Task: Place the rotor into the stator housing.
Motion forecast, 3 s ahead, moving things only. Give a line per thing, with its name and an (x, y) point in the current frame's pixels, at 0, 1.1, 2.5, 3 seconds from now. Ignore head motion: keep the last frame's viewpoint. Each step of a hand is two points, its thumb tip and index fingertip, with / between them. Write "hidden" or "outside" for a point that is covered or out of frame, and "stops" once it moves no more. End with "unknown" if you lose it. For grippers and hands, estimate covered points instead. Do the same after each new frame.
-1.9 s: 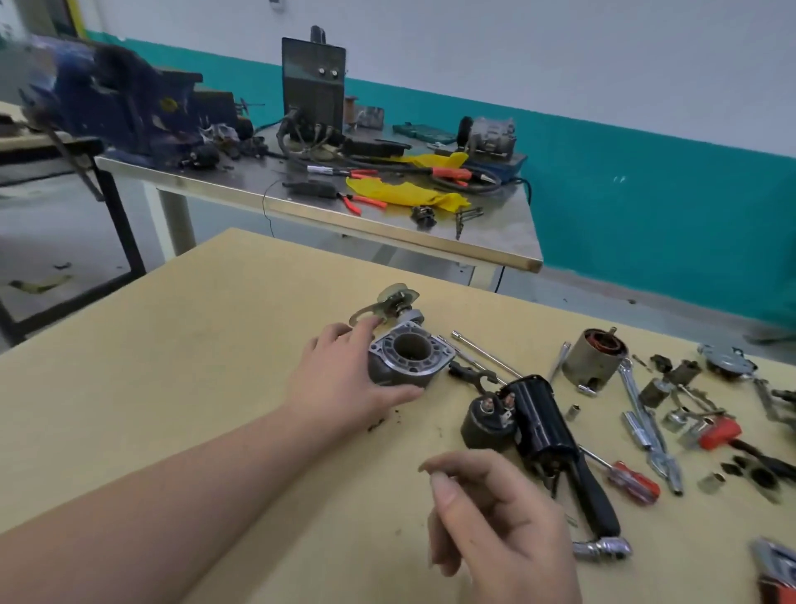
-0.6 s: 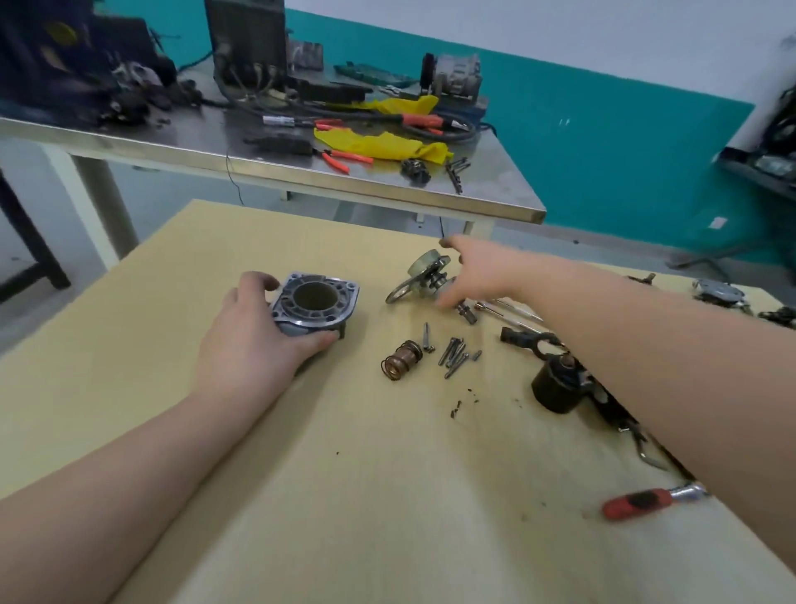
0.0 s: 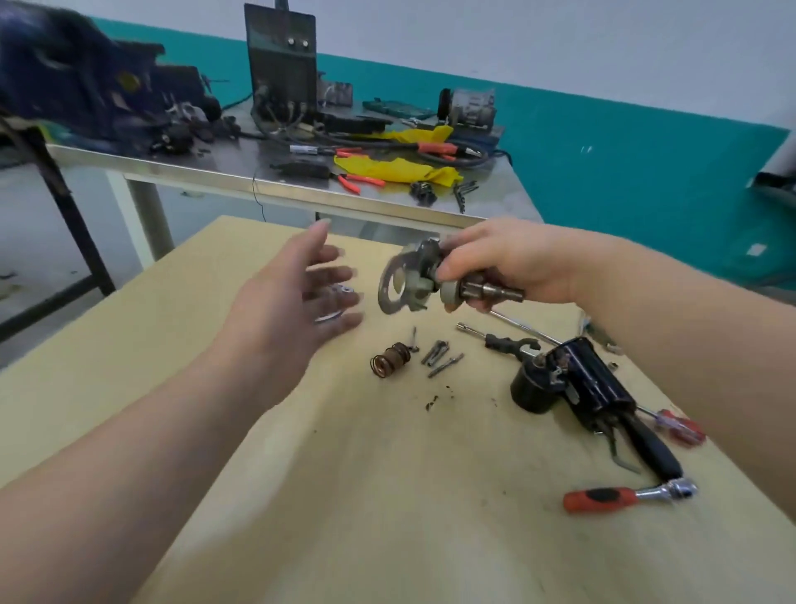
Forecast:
pinion shaft assembly with mounting plate: (435, 279) (458, 415) (351, 333) (346, 331)
left hand: (329, 230)/(345, 258) (450, 360)/(497, 409) (357, 304)/(392, 323) (346, 300)/(390, 320)
right hand: (434, 275)/(423, 272) (506, 290)/(497, 289) (483, 355)/(458, 356) (471, 353)/(437, 350)

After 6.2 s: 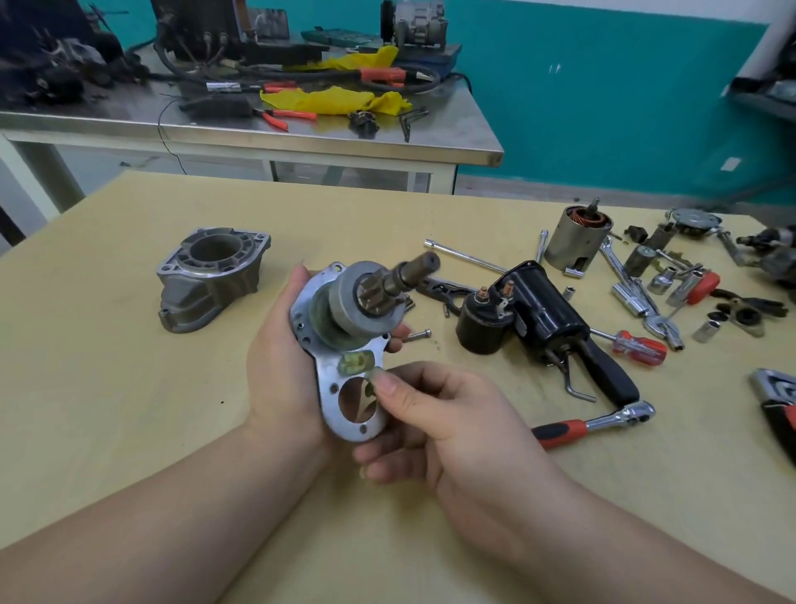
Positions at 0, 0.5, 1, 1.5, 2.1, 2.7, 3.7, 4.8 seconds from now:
pinion shaft assembly with mounting plate: (354, 324) (362, 314) (370, 303) (365, 353) (429, 358) (437, 363) (450, 382) (609, 288)
right hand: (370, 378)/(367, 390) (383, 362)/(347, 393) (391, 343)/(379, 384) (439, 307)/(465, 308) (480, 292)/(442, 302) (494, 279)/(469, 299) (455, 313)/(447, 307) (663, 210)/(582, 216)

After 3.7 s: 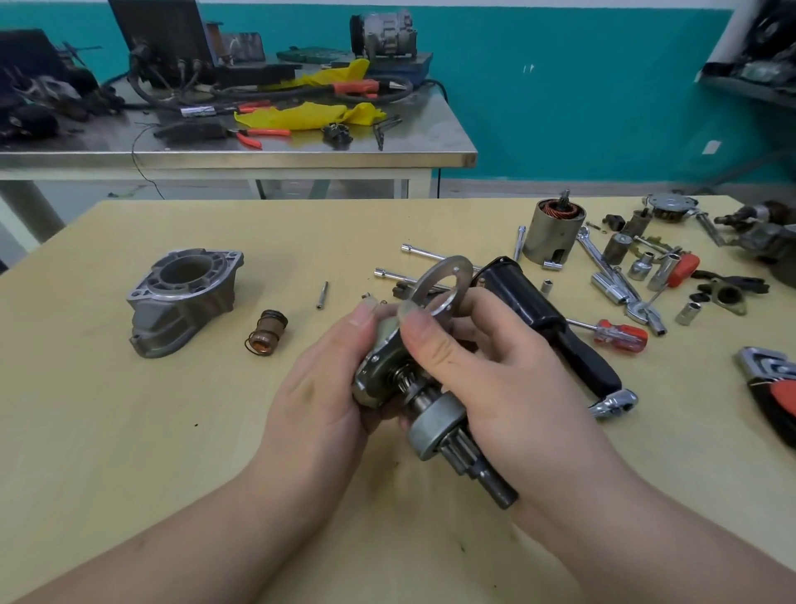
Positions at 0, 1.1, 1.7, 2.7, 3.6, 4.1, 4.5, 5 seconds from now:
pinion shaft assembly with mounting plate: (417, 386) (572, 277) (477, 375) (470, 376) (458, 412) (448, 430) (447, 439) (454, 454)
black cylindrical solenoid: hidden (466, 313) (351, 286) (354, 300) (373, 314) (377, 322) (374, 334) (375, 350)
left hand: (364, 305)/(408, 307) (488, 345)/(491, 291) (325, 272)/(393, 283) (320, 303)/(377, 282) (366, 310)/(382, 260) (382, 334)/(390, 274) (386, 343)/(391, 281) (405, 385)/(401, 316)
right hand: (406, 315)/(407, 309) (615, 194)/(540, 207) (466, 313)/(449, 322) (460, 311)/(448, 324) (438, 347)/(420, 344) (412, 362)/(390, 349) (411, 373)/(381, 363) (411, 394)/(378, 388)

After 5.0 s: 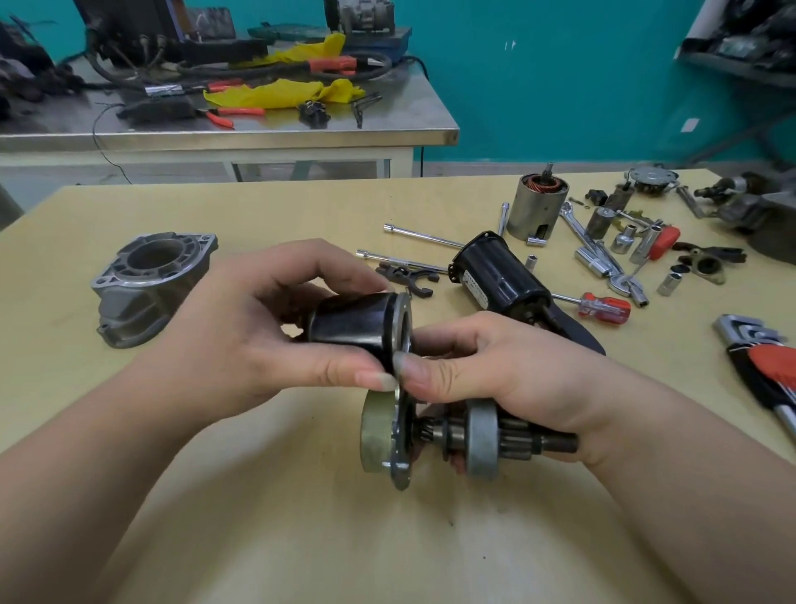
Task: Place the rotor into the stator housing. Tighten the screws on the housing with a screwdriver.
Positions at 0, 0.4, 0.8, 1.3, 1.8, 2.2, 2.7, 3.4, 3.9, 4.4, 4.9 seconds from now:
pinion shaft assembly with mounting plate: (439, 430) (430, 410) (412, 378) (422, 368) (419, 387) (426, 379) (423, 377) (406, 384) (413, 389) (414, 390) (416, 405)
black cylindrical solenoid: (354, 326) (354, 312) (331, 332) (339, 343) (360, 347) (377, 338) (375, 334) (367, 327) (375, 333) (373, 330) (372, 339)
stubby screwdriver with clear red handle: (599, 306) (599, 306) (599, 306) (599, 306) (599, 306) (595, 302) (533, 138) (417, 238) (416, 254) (415, 259) (471, 233)
small metal screw: hidden hidden hidden (344, 337) (351, 352) (366, 348) hidden hidden hidden hidden hidden
left hand: (385, 359)/(380, 290) (393, 277)/(409, 293) (330, 277)/(369, 295) (326, 292)/(368, 299) (377, 326)/(396, 330) (391, 315)/(409, 334) (377, 305)/(399, 326) (384, 306)/(404, 321) (382, 327)/(397, 316) (380, 321)/(389, 317) (377, 291)/(391, 332)
right hand: (393, 370)/(360, 367) (357, 355)/(355, 363) (313, 328)/(352, 363) (382, 315)/(370, 371) (392, 342)/(375, 385) (581, 310)/(595, 298) (471, 171)/(494, 127) (390, 258)/(391, 244) (386, 280)/(388, 264) (391, 285)/(393, 274) (459, 196)/(459, 224)

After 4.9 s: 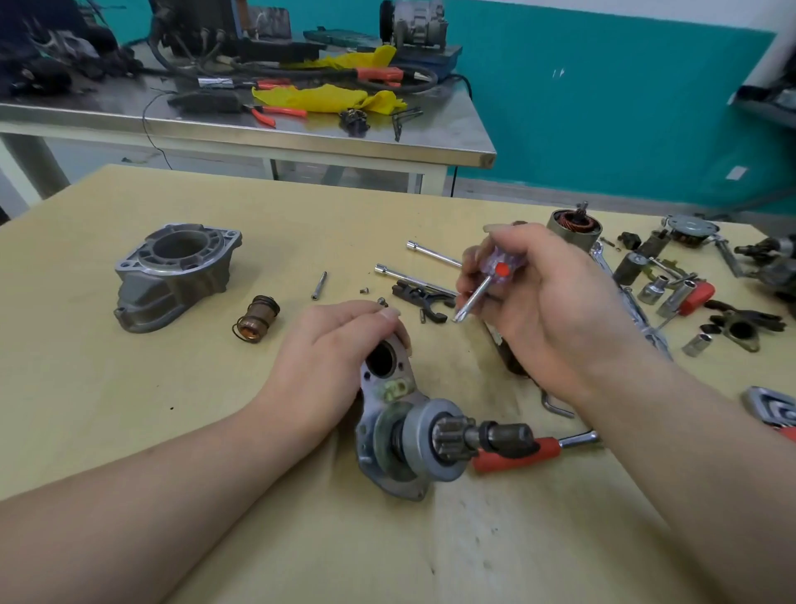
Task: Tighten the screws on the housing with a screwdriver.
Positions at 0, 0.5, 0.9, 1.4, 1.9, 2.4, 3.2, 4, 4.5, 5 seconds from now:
pinion shaft assembly with mounting plate: (414, 436) (422, 432) (418, 443) (422, 434) (429, 428) (426, 441) (401, 420) (376, 410) (407, 388) (504, 305)
black cylindrical solenoid: (379, 361) (386, 360) (388, 367) (390, 364) hidden hidden (364, 354) (353, 345) (310, 335) (347, 339)
stubby screwdriver with clear red handle: (495, 270) (473, 277) (470, 276) (492, 261) (447, 287) (460, 310) (510, 395) (470, 390) (519, 336) (614, 332)
left hand: (391, 313)/(399, 357) (398, 312)/(404, 354) (407, 315)/(416, 325) (407, 304)/(409, 339) (408, 317)/(416, 336) (443, 341)/(437, 347) (376, 309)/(387, 294) (355, 298)/(380, 295) (265, 240)/(323, 280) (374, 288)/(387, 300)
right hand: (487, 229)/(484, 258) (473, 236)/(464, 271) (473, 233)/(457, 262) (483, 244)/(476, 233) (381, 296)/(415, 311) (405, 332)/(423, 340) (468, 365)/(452, 350) (384, 427)/(389, 377) (438, 351)/(435, 351) (591, 259)/(560, 263)

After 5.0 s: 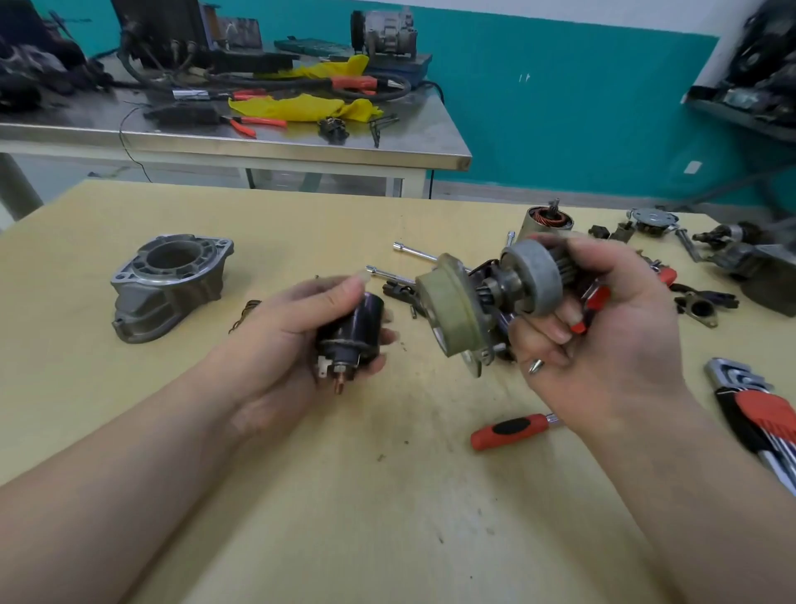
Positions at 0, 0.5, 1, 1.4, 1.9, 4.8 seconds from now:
pinion shaft assembly with mounting plate: (491, 293) (517, 352) (457, 395) (420, 419) (412, 433) (354, 402)
black cylindrical solenoid: (348, 334) (424, 428) (375, 374) (380, 363) (366, 377) (310, 338)
stubby screwdriver with clear red handle: (587, 308) (609, 307) (562, 357) (536, 372) (537, 397) hidden
left hand: (372, 285)/(382, 296) (446, 317)/(489, 380) (396, 307)/(430, 309) (394, 316)/(423, 329) (391, 319)/(415, 345) (275, 225)/(345, 317)
right hand: (565, 247)/(538, 251) (591, 264)/(543, 270) (526, 334)/(493, 329) (454, 391)/(430, 397) (454, 414)/(428, 421) unknown

